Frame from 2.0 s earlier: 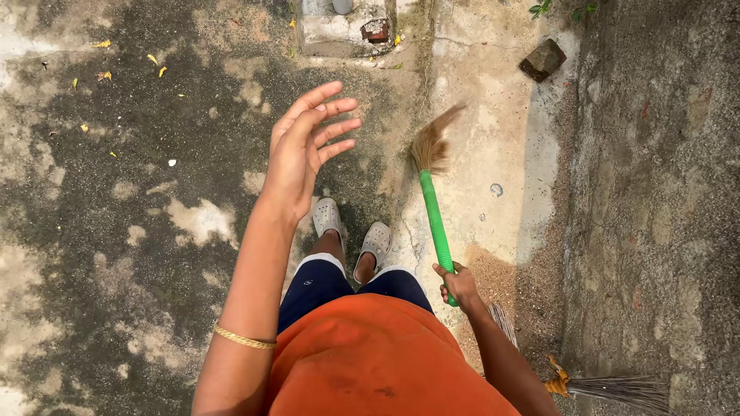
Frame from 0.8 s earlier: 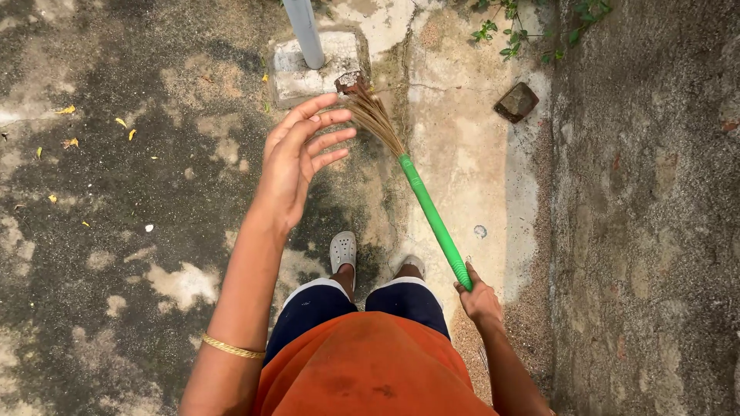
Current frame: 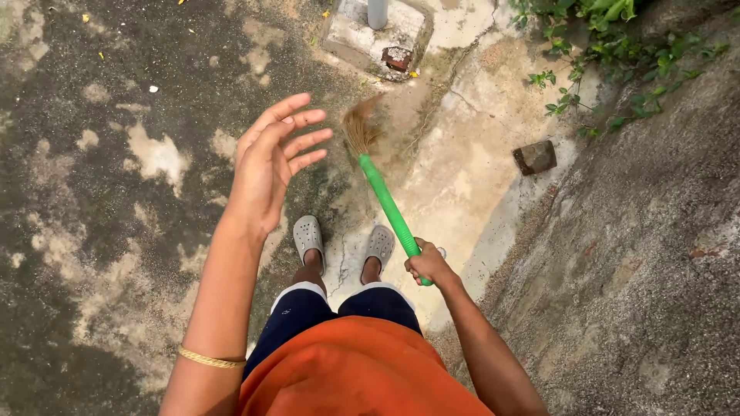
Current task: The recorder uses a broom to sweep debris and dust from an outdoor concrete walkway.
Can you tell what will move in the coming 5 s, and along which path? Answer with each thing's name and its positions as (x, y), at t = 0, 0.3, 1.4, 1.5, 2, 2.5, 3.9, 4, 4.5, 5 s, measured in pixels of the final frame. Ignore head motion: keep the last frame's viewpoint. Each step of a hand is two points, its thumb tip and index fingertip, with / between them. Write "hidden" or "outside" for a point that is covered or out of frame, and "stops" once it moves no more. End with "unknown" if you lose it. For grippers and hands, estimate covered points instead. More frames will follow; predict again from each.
grass broom with green handle: (382, 192) (376, 165) (385, 212) (392, 229) (246, 111) (372, 97) (165, 111) (152, 113) (282, 117) outside
left hand: (287, 120)/(306, 97) (195, 157)/(214, 131) outside outside outside/(3, 121) (40, 87)/(56, 62) outside outside (32, 106)/(24, 98) (66, 131)/(51, 125)
right hand: (409, 268)/(406, 242) (421, 269)/(425, 230) (362, 261)/(370, 253) (364, 244)/(368, 243) (312, 169)/(309, 137) (347, 162)/(353, 160) (219, 133)/(243, 142) (228, 111)/(258, 125) (327, 41)/(312, 45) (337, 14)/(346, 13)

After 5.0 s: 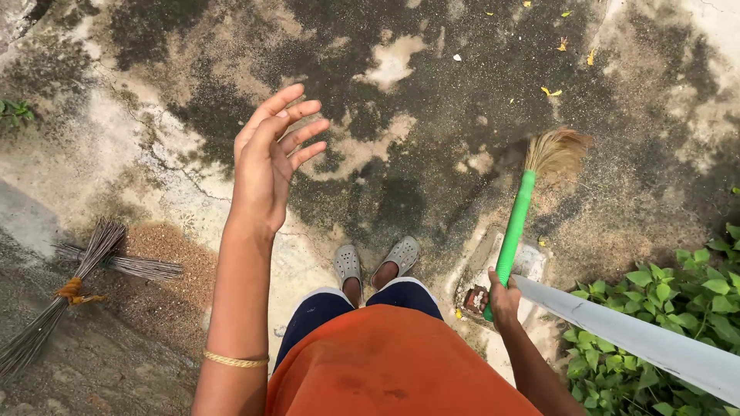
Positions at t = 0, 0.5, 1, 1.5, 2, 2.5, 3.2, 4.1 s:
grass broom with green handle: (519, 210) (407, 243) (569, 208) (385, 139) (596, 118) (437, 61) (578, 31) (682, 20)
left hand: (284, 114)/(300, 90) (363, 91)/(381, 71) (421, 65)/(436, 48) outside outside outside outside outside
right hand: (492, 271)/(496, 277) (468, 298)/(484, 298) (526, 259)/(520, 276) (459, 187)/(450, 173) (555, 156)/(558, 163) (505, 114)/(504, 105) (571, 106)/(579, 108) (629, 73)/(636, 84)

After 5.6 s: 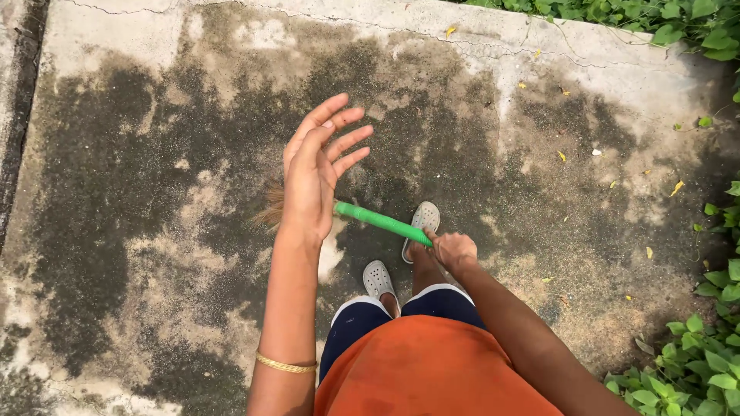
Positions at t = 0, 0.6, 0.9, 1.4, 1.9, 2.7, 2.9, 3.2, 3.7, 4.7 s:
grass broom with green handle: (356, 213) (621, 197) (445, 125) (534, 135) (478, 60) (530, 164) (482, 191) (536, 225) (549, 136) (582, 99)
left hand: (326, 128)/(344, 101) outside outside outside outside outside outside outside outside outside
right hand: (436, 251)/(430, 230) (570, 245)/(572, 256) (503, 200)/(510, 185) (538, 187)/(548, 205) (479, 150)/(490, 170) (496, 221)/(488, 244) (511, 283)/(521, 298) (572, 301)/(585, 322) (499, 200)/(498, 216) (516, 147)/(516, 161)

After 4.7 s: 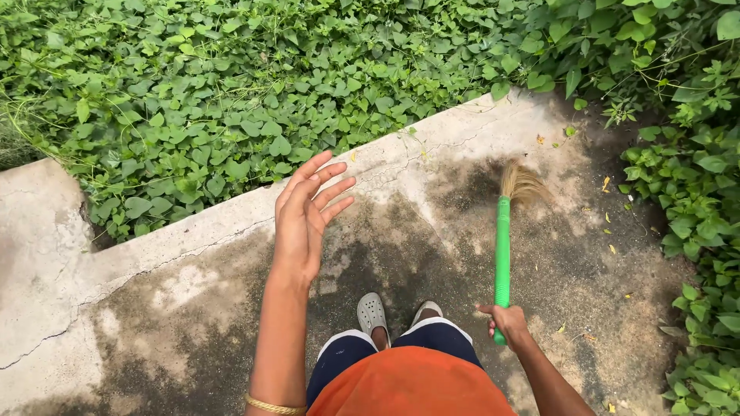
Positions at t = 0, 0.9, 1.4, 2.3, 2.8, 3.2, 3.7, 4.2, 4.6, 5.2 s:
grass broom with green handle: (503, 237) (500, 188) (345, 189) (517, 157) (399, 200) (545, 222) outside (572, 202) (608, 205) (584, 149)
left hand: (314, 178)/(329, 155) (321, 97)/(329, 84) (307, 85)/(309, 71) (266, 64)/(274, 53) (393, 24)/(404, 22) (554, 29)/(563, 34) (690, 93)/(698, 103) (722, 12)/(732, 24) outside outside
right hand: (482, 308)/(490, 318) (508, 238)/(509, 257) (437, 231)/(445, 219) (500, 199)/(503, 217) (448, 248)/(466, 257) (531, 296)/(535, 318) (483, 402)/(484, 406) (530, 235)/(525, 237) (529, 254)/(536, 262) (529, 183)/(531, 185)

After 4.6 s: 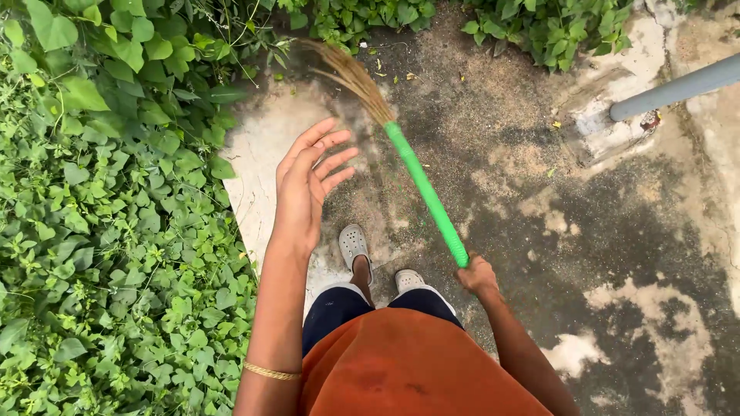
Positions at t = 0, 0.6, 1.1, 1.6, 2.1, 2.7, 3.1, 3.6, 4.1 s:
grass broom with green handle: (410, 161) (351, 188) (515, 198) (550, 180) (493, 80) (476, 121) (335, 153) (456, 102) (312, 227)
left hand: (317, 147)/(333, 126) (297, 116)/(314, 98) (416, 80)/(433, 64) (524, 25)/(532, 10) outside (410, 50)/(410, 36) (309, 91)/(309, 69) (240, 100)/(250, 75) (260, 245)/(251, 211)
right hand: (461, 272)/(466, 259) (390, 268)/(393, 267) (488, 285)/(504, 268) (527, 212)/(528, 214) (547, 176)/(547, 142) (490, 180)/(491, 179) (436, 172)/(407, 153) (471, 163)/(472, 161) (397, 209)/(373, 199)

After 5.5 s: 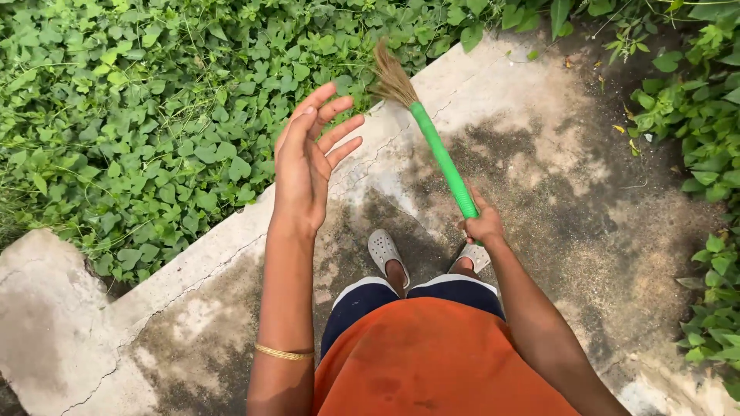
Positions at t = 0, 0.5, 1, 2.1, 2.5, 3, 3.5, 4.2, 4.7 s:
grass broom with green handle: (434, 140) (603, 267) (531, 63) (627, 153) (481, 38) (467, 132) (322, 309) (298, 244) (185, 257)
left hand: (310, 110)/(331, 88) outside outside outside outside (350, 156)/(349, 123) outside outside outside
right hand: (460, 228)/(475, 187) (589, 244)/(589, 242) (526, 135)/(532, 117) (573, 187)/(581, 188) (549, 129)/(541, 114) (471, 193)/(484, 187) (399, 300)/(401, 286) (369, 226)/(378, 213) (298, 244)/(296, 240)

